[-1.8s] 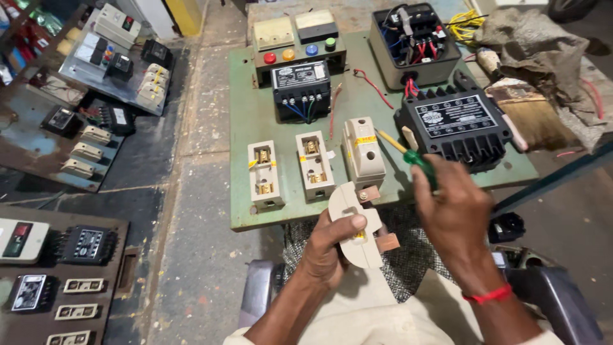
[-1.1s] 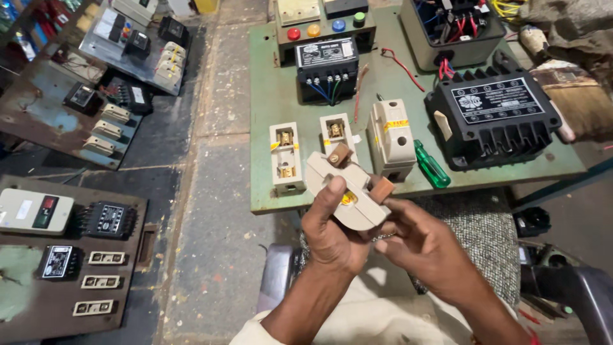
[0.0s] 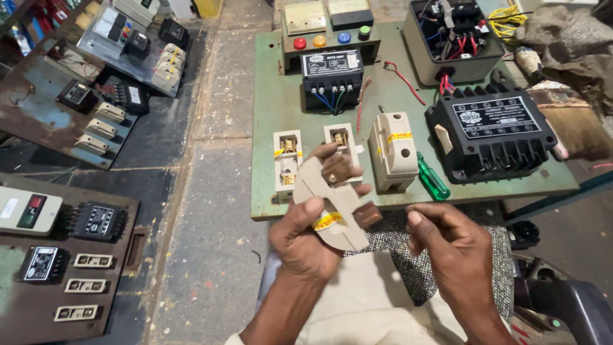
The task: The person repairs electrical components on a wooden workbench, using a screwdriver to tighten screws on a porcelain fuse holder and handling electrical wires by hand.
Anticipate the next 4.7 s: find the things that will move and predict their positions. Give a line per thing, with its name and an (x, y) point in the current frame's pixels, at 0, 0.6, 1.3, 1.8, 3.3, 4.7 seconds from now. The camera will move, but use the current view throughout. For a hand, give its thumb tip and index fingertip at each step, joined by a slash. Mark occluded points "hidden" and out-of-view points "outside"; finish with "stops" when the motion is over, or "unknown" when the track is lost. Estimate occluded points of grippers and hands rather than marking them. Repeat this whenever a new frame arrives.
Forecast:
white porcelain fuse carrier with copper blades: (331, 203) (357, 207) (358, 211) (355, 214) (357, 212) (363, 224)
thin fuse wire: (400, 211) (406, 211) (401, 209) (400, 210) (398, 223) (393, 236)
left hand: (317, 202)/(332, 144) (358, 196)/(346, 159) (353, 200)/(350, 162) (350, 191)/(349, 166) (363, 203)/(351, 165) (376, 209)/(359, 177)
right hand: (413, 219)/(408, 211) (422, 227)/(421, 216) (426, 225)/(429, 213) (427, 226)/(429, 211) (410, 251)/(416, 241) (409, 262)/(411, 252)

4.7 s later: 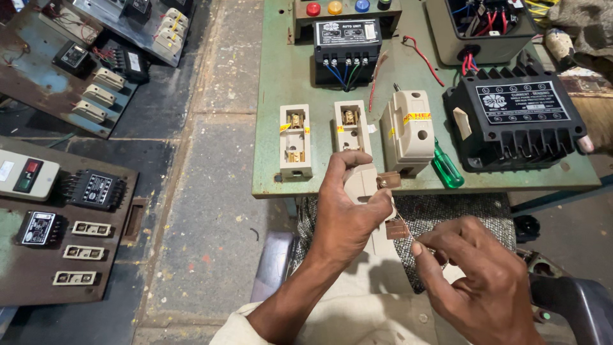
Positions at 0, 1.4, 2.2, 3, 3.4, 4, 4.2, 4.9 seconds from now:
white porcelain fuse carrier with copper blades: (374, 209) (382, 214) (384, 223) stops
thin fuse wire: (404, 223) (400, 196) (402, 203) (403, 216) (406, 222) (404, 220) (403, 221) (410, 212)
left hand: (389, 194)/(372, 159) (408, 211)/(390, 176) (405, 221)/(391, 186) (401, 211)/(385, 178) (403, 211)/(386, 178) (399, 215)/(387, 176) (398, 213)/(386, 176) (392, 206)/(395, 182)
right hand: (419, 251)/(422, 241) (409, 200)/(408, 183) (412, 201)/(414, 185) (409, 230)/(409, 222) (413, 229)/(408, 226) (407, 233)/(414, 237) (411, 234)/(416, 237) (426, 229)/(426, 232)

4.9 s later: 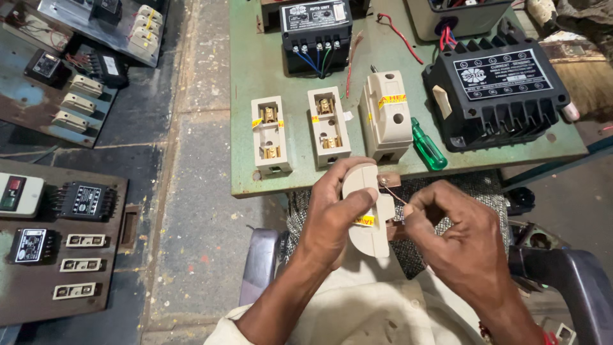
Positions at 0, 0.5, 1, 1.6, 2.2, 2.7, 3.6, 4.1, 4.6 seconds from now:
white porcelain fuse carrier with copper blades: (368, 209) (371, 211) (370, 211) (361, 212) (349, 200) (289, 180) (281, 184) stops
green-handled screwdriver with yellow shaft: (415, 125) (415, 125) (415, 125) (415, 125) (423, 126) (447, 187) (403, 197) (411, 200) (413, 209)
thin fuse wire: (395, 196) (391, 193) (395, 209) (391, 218) hidden hidden hidden hidden hidden
left hand: (373, 192)/(377, 166) (366, 188)/(363, 163) (357, 194)/(360, 162) (347, 194)/(351, 162) (333, 180)/(338, 151) (241, 148)/(272, 139) (239, 153)/(266, 139) (246, 155)/(269, 141) (252, 166)/(274, 148)
right hand: (411, 211)/(413, 215) (412, 210)/(407, 216) (412, 210)/(405, 214) (409, 222)/(399, 221) (429, 145)/(442, 125) (464, 193)/(466, 185) (425, 205)/(432, 191) (426, 221)/(429, 191) (415, 227)/(423, 199)

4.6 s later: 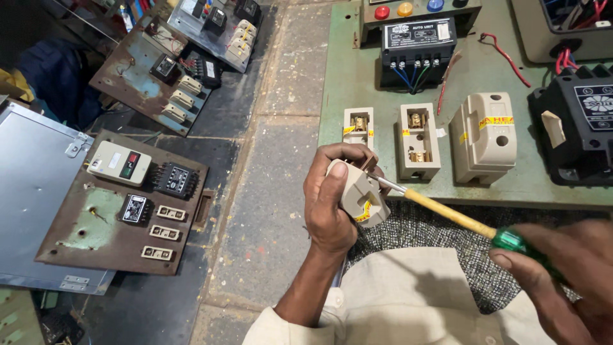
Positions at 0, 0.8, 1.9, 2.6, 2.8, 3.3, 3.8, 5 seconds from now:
green-handled screwdriver with yellow shaft: (502, 238) (507, 257) (514, 252) (508, 256) (509, 257) (503, 263) (500, 261) (505, 271)
right hand: (497, 259)/(509, 231) (486, 279)/(506, 242) (495, 268)/(516, 239) (496, 272)/(509, 247) (504, 278)/(515, 251) (494, 283)/(510, 253) (491, 281)/(505, 253) (488, 289)/(505, 275)

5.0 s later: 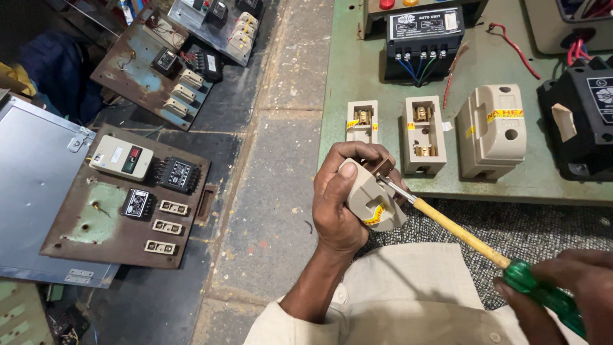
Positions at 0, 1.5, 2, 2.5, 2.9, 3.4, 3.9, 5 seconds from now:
white porcelain fuse carrier with copper blades: (372, 196) (370, 190) (376, 186) (382, 199) (387, 194) (392, 192) (410, 194) (424, 213)
green-handled screwdriver with yellow shaft: (512, 269) (492, 236) (500, 235) (503, 249) (500, 244) (508, 254) (605, 149) (525, 140)
left hand: (349, 169)/(372, 157) (367, 170)/(376, 157) (383, 172)/(390, 161) (377, 181)/(393, 155) (396, 183)/(401, 158) (408, 183)/(412, 162) (382, 145)/(414, 145) (404, 166)/(428, 151)
right hand: (493, 286)/(510, 273) (487, 261)/(487, 222) (499, 270)/(494, 221) (489, 280)/(494, 243) (508, 284)/(492, 247) (513, 284)/(499, 238) (612, 171)/(611, 152) (494, 255)/(491, 253)

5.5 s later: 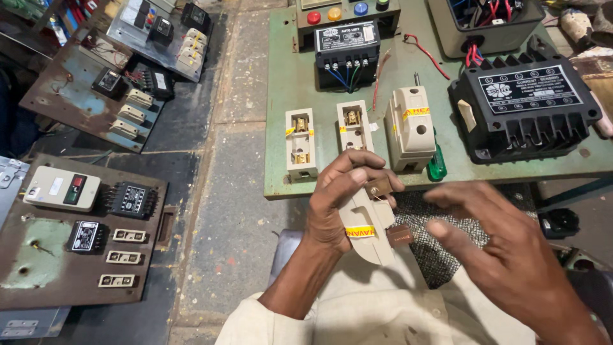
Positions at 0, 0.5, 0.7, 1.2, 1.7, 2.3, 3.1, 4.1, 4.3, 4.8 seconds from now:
white porcelain fuse carrier with copper blades: (368, 219) (375, 234) (377, 234) (377, 244) (378, 246) (373, 235) (364, 233) (372, 236) stops
thin fuse wire: (394, 205) (404, 211) (406, 211) (407, 209) (409, 207) (405, 240) (391, 234) (400, 238) stops
left hand: (360, 175)/(378, 164) (380, 183)/(390, 178) (384, 181)/(394, 175) (390, 195)/(400, 180) (394, 208)/(401, 207) (368, 189)/(377, 192) (349, 186)/(359, 186) (359, 200)/(368, 200) (361, 205)/(371, 195) (362, 211)/(368, 182)
right hand: (433, 222)/(433, 201) (421, 217)/(417, 207) (423, 217)/(423, 205) (422, 216)/(419, 207) (421, 213)/(419, 203) (424, 255)/(423, 259) (404, 265)/(394, 268) (427, 251)/(420, 258) (431, 254)/(420, 260) (427, 255)/(408, 258)

